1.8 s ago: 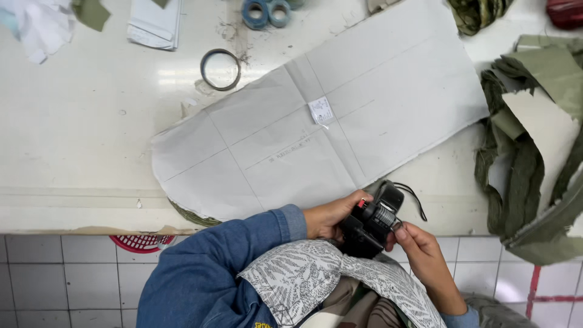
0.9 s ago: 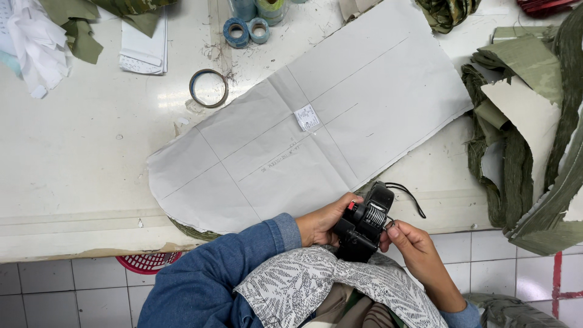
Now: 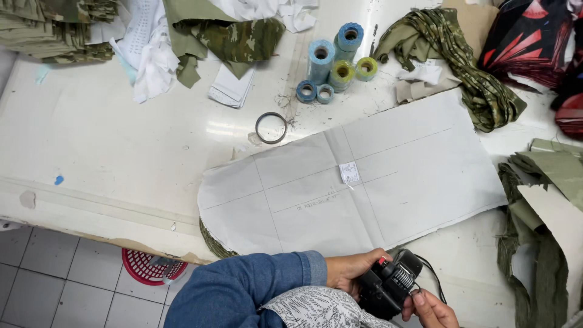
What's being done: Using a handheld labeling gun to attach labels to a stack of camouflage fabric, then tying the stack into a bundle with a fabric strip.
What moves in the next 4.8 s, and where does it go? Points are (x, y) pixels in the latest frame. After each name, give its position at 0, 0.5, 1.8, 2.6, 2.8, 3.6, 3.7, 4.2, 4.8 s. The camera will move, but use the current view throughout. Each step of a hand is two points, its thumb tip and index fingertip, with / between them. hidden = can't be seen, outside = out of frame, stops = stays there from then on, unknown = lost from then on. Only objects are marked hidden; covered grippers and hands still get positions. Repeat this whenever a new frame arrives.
black handheld labeling gun: (390, 283) (390, 283) (392, 296) stops
right hand: (416, 300)/(404, 311) (415, 301)/(404, 318) (410, 318)/outside (407, 321)/(406, 323) (414, 318)/(404, 327) (414, 316)/outside (412, 318)/outside (411, 315)/outside (412, 311)/outside

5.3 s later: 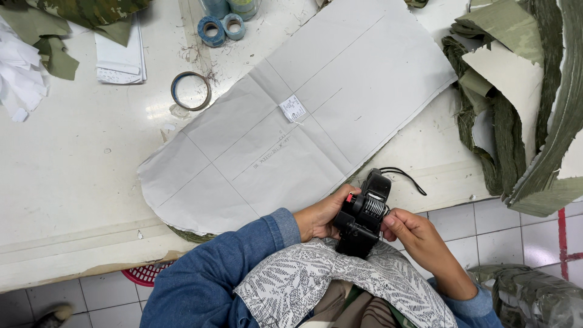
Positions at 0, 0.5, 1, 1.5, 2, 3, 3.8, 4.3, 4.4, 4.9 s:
black handheld labeling gun: (363, 215) (364, 216) (362, 216) (366, 210) (392, 190) (443, 146) stops
left hand: (358, 194)/(362, 215) (358, 194)/(365, 218) (358, 195)/(364, 216) (367, 193)/(366, 203) (342, 189)/(343, 190) (284, 279)/(277, 276) (262, 308)/(259, 314) (285, 308)/(281, 313) (286, 307)/(282, 312) (285, 299)/(283, 302)
right hand: (388, 223)/(387, 240) (387, 222)/(384, 243) (384, 226)/(389, 233) (386, 232)/(392, 238) (407, 232)/(417, 229) (307, 299)/(294, 285) (284, 312)/(288, 306) (295, 314)/(295, 314) (297, 314)/(295, 313) (329, 273)/(324, 271)

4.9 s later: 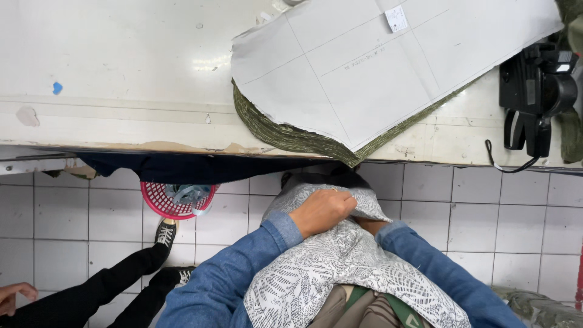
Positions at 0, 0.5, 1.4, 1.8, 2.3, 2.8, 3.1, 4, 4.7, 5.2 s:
small orange rubber finger cot: hidden hidden (399, 94) (398, 93) (474, 58) (488, 78) (491, 83) (496, 74) (504, 97) (516, 87)
left hand: (349, 209)/(345, 213) (348, 194)/(342, 198) (364, 143)/(362, 134) (391, 92)/(391, 85) (480, 63)/(478, 59) (492, 79)/(493, 87) (498, 82)/(496, 94) (499, 54)/(504, 48) (527, 71)/(531, 81) (536, 78)/(531, 78)
right hand: (377, 215)/(370, 215) (370, 209)/(361, 205) (420, 100)/(417, 79) (408, 95)/(408, 94) (479, 65)/(482, 63) (521, 66)/(518, 50) (517, 74)/(507, 78) (510, 68)/(505, 69) (507, 103)/(522, 87) (515, 95)/(532, 81)

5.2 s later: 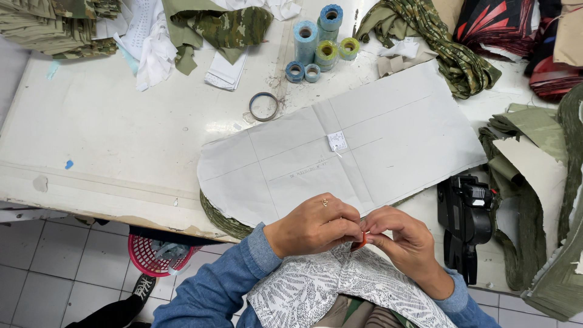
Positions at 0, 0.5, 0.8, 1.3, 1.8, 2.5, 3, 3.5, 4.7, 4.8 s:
small orange rubber finger cot: (360, 241) (359, 244) (359, 242) (359, 240) (360, 237) (360, 235) (354, 232) (360, 208) (333, 214) (330, 217)
left hand: (359, 243)/(360, 241) (358, 242)/(360, 239) (360, 243)/(362, 240) (360, 240)/(361, 238) (356, 226)/(359, 231) (352, 222)/(354, 233) (350, 223)/(352, 231) (356, 229)/(348, 198) (330, 226)/(327, 201) (328, 230)/(325, 203)
right hand: (365, 245)/(375, 237) (363, 247)/(371, 241) (364, 245)/(372, 239) (365, 243)/(371, 237) (364, 237)/(364, 235) (363, 238)/(365, 237) (373, 227)/(377, 233) (364, 226)/(371, 213) (331, 230)/(337, 220) (328, 233)/(335, 219)

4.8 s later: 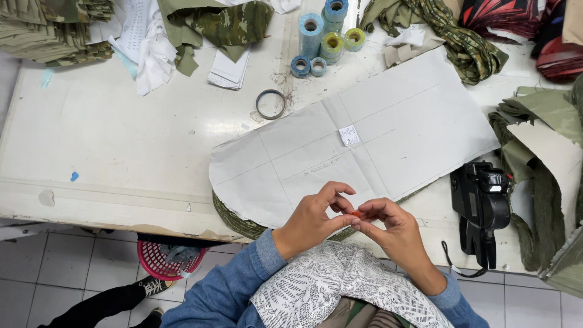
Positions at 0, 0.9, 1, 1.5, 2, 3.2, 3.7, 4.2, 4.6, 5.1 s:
small orange rubber finger cot: (357, 214) (354, 215) (355, 217) (347, 190) (348, 194) (361, 192) (357, 198) (358, 207) (363, 212) (362, 221)
left hand: (359, 227)/(353, 201) (346, 216)/(351, 216) (350, 222)/(352, 221) (339, 204)/(341, 204) (347, 197)/(344, 192) (360, 199)/(360, 200) (355, 203)/(351, 207) (351, 198)/(356, 194) (362, 212)/(359, 217) (358, 222)/(350, 217)
right hand: (356, 229)/(362, 216) (362, 222)/(359, 219) (362, 222)/(361, 221) (363, 213)/(361, 206) (359, 201)/(359, 196) (361, 205)/(361, 205) (357, 207)/(356, 208) (360, 214)/(359, 215) (363, 222)/(364, 224) (370, 230)/(369, 232)

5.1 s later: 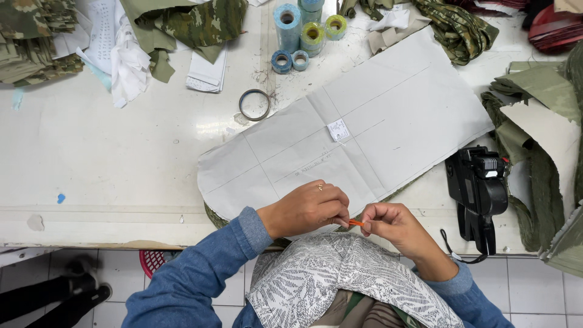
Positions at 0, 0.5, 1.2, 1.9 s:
left hand: (351, 227)/(341, 222) (354, 230)/(354, 225) (340, 211)/(340, 212) (347, 224)/(349, 227)
right hand: (364, 231)/(364, 233) (358, 229)/(359, 222) (367, 212)/(363, 215) (365, 206)/(365, 218)

